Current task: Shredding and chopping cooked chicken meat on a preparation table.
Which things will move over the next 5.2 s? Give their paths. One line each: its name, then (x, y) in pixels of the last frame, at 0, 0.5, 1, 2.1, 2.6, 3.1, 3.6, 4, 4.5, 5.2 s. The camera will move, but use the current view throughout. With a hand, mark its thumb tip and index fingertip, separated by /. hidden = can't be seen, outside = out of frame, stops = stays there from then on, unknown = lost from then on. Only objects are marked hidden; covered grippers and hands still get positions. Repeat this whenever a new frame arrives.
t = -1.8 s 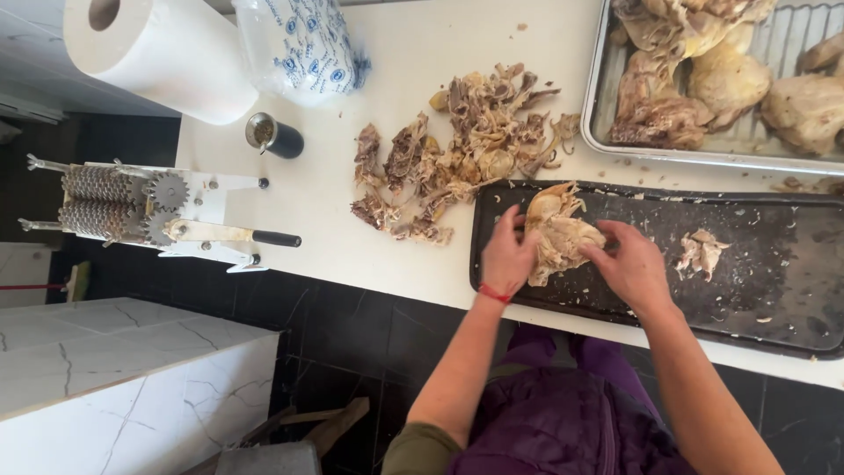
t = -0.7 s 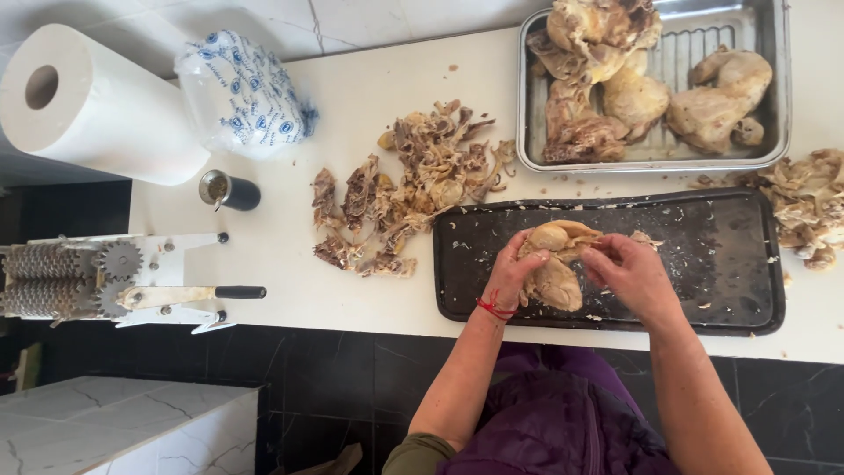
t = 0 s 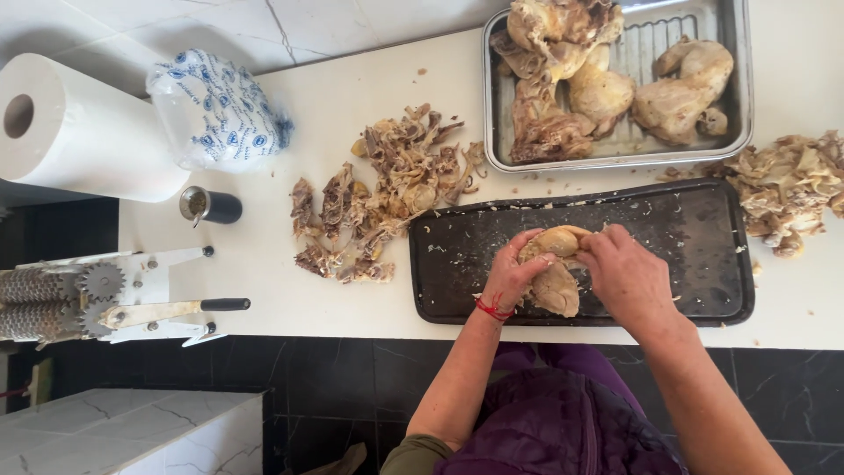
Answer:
cooked chicken piece: (555, 267) (577, 268) (581, 259) (534, 249) (564, 242) (540, 256) (542, 261) (544, 257) (524, 256) (531, 268)
left hand: (550, 258)/(549, 233) (570, 257)/(570, 234) (570, 248)/(564, 232) (615, 234)/(619, 227) (571, 266)/(540, 215) (537, 260)/(529, 229) (539, 271)/(532, 236) (530, 268)/(529, 239) (511, 262)/(504, 237) (526, 274)/(523, 246)
right hand: (579, 255)/(586, 245) (618, 257)/(621, 267) (656, 252)/(651, 270) (801, 168)/(805, 177) (611, 233)/(607, 197) (546, 253)/(542, 231) (546, 238)/(543, 238) (586, 206)/(585, 205) (567, 229)/(572, 219) (568, 247)/(567, 248)

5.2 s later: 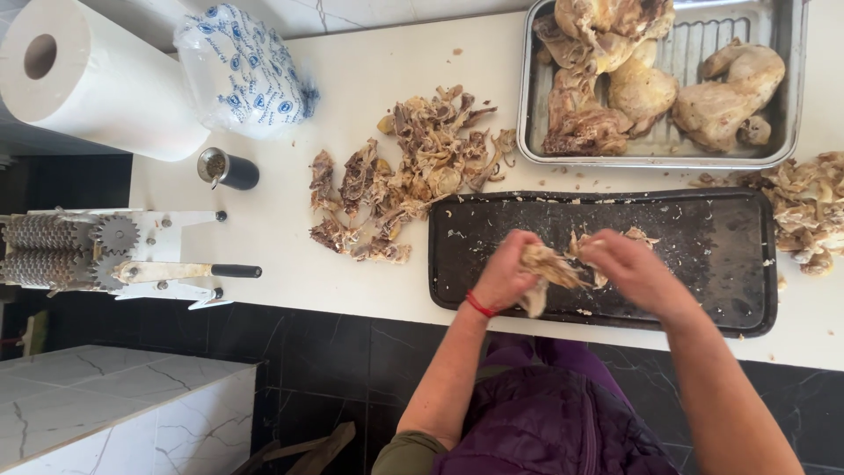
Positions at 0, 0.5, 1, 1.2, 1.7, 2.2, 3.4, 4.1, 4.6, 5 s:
left hand: (540, 276)/(540, 247) (559, 259)/(541, 232) (556, 266)/(560, 239) (553, 267)/(561, 243) (535, 261)/(542, 238) (544, 269)/(557, 243) (530, 260)/(520, 240) (548, 270)/(538, 238) (540, 270)/(537, 242) (524, 259)/(526, 229)
right hand: (586, 253)/(585, 254) (553, 261)/(558, 230) (576, 247)/(571, 238) (589, 239)/(586, 242) (565, 254)/(574, 225) (589, 243)/(592, 231) (617, 245)/(621, 243) (556, 264)/(558, 254) (575, 249)/(584, 241) (572, 253)/(583, 254)

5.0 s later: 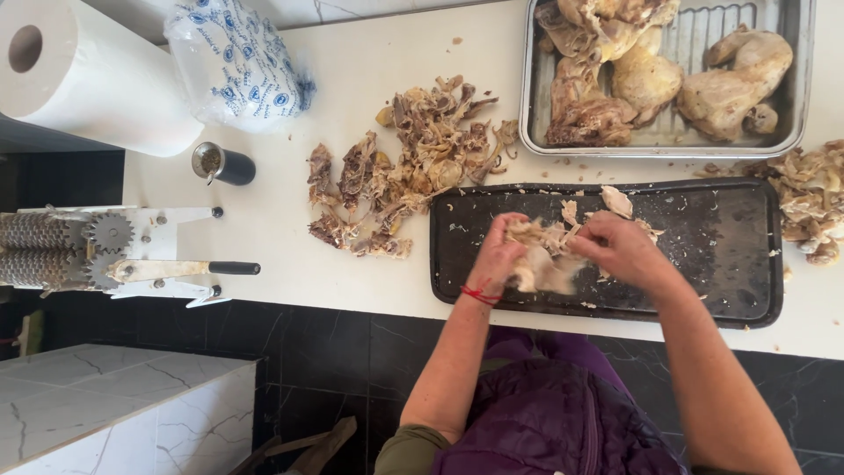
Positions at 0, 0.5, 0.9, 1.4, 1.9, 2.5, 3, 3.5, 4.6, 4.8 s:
cooked chicken piece: (538, 256) (496, 243) (492, 246) (481, 242) (481, 242) (481, 242) (481, 242) (494, 235) (468, 246) (481, 241)
ragged chunk of chicken meat: hidden (552, 235) (556, 236) (562, 238) (555, 239) (562, 254) (569, 241) (568, 230) hidden hidden
left hand: (525, 250)/(527, 220) (477, 234)/(480, 212) (473, 233)/(474, 215) (523, 240)/(504, 206) (564, 249)/(574, 240) (553, 259)/(571, 234) (554, 251)/(569, 218) (487, 234)/(462, 197) (443, 241)/(469, 200) (457, 236)/(482, 194)
right hand: (573, 243)/(584, 244) (566, 227)/(564, 219) (501, 238)/(498, 218) (589, 245)/(587, 233) (573, 253)/(578, 235) (633, 226)/(637, 218) (781, 188)/(780, 189) (795, 213)/(800, 216) (543, 254)/(543, 243) (522, 257)/(528, 234)

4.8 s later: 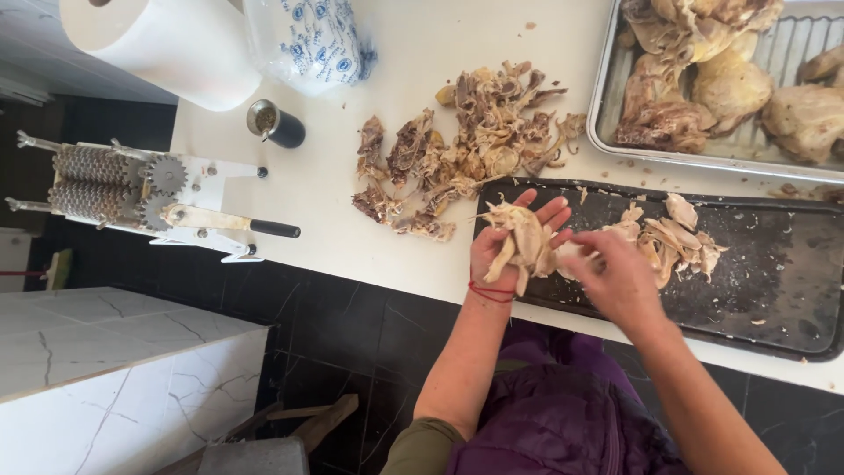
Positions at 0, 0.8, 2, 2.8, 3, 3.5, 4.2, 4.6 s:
cooked chicken piece: (521, 239) (548, 248) (537, 241) (475, 236) (458, 240) (442, 248) (450, 263) (526, 245)
flat pale slice of chicken meat: (570, 259) (614, 234) (614, 234) hidden hidden hidden hidden hidden
left hand: (504, 230)/(534, 191) (531, 231)/(575, 214) (525, 232)/(537, 207) (459, 229)/(465, 201) (441, 234)/(446, 207) (419, 244)/(426, 216) (426, 256)/(431, 227) (496, 224)/(513, 204)
right hand: (566, 261)/(575, 238) (583, 258)/(575, 255) (559, 272)/(572, 257) (561, 260)/(562, 246) (558, 261)/(559, 238) (549, 264)/(534, 254) (540, 156)/(532, 144) (573, 224)/(582, 222)

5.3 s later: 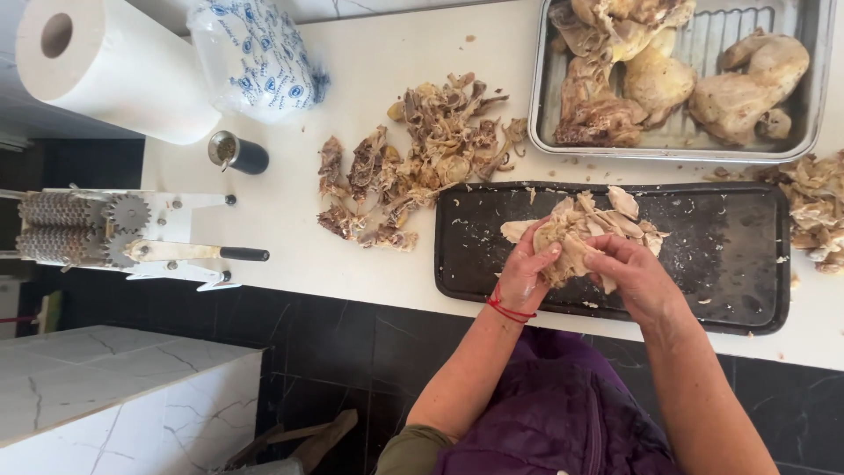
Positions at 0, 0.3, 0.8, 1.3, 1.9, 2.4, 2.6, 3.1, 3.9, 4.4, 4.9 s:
cooked chicken piece: (564, 251) (563, 248) (542, 240) (545, 238) (565, 247) (573, 246) (578, 246) (579, 244) (582, 247) (593, 239) (562, 253)
left hand: (556, 246)/(560, 215) (554, 245)/(549, 213) (528, 236)/(531, 212) (523, 230)/(535, 207) (550, 254)/(560, 223) (562, 248)/(562, 232) (563, 248)/(563, 234) (556, 236)/(562, 230) (557, 230)/(564, 234) (530, 227)/(541, 223) (550, 244)/(547, 230)
right hand: (590, 257)/(584, 249) (590, 264)/(584, 252) (601, 251)/(608, 225) (593, 255)/(586, 251) (591, 250)/(595, 240) (562, 269)/(594, 255) (571, 259)/(602, 249) (571, 256)/(596, 250) (592, 250)/(606, 246) (611, 243)/(623, 237) (551, 262)/(565, 248)

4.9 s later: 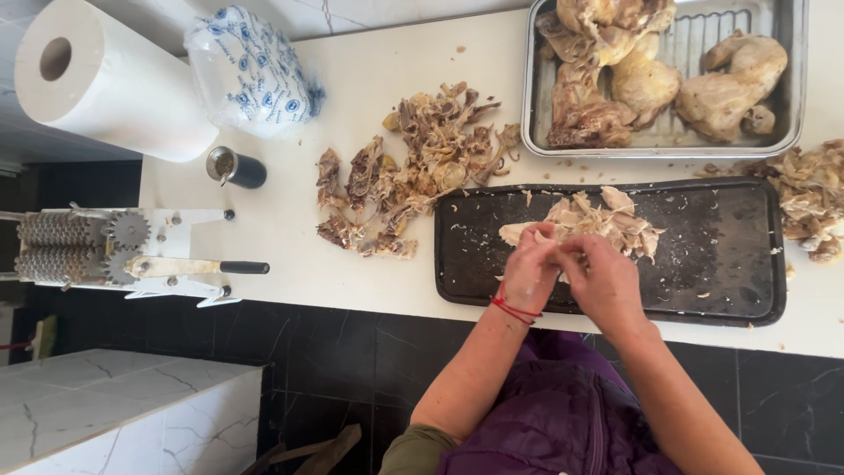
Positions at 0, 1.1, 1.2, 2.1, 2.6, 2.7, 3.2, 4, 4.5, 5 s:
cooked chicken piece: (564, 251) (600, 231) (596, 225) (595, 234) (584, 230) (584, 230) (574, 227) (579, 232) (582, 235) (589, 235)
small strip of chicken meat: (541, 239) (495, 242) stops
left hand: (552, 242)/(548, 228) (589, 239)/(585, 214) (583, 239)/(584, 215) (575, 218)/(586, 231) (561, 222)/(569, 222) (558, 218)/(568, 219) (543, 220)/(559, 221) (564, 240)/(556, 228) (571, 260)/(517, 209) (582, 261)/(556, 206)
right hand: (554, 260)/(567, 246) (610, 251)/(630, 238) (607, 243)/(625, 225) (617, 233)/(637, 213) (573, 255)/(585, 262) (573, 256)/(581, 263) (567, 251)/(578, 249) (602, 235)/(597, 248) (588, 244)/(590, 236) (592, 241)/(592, 229)

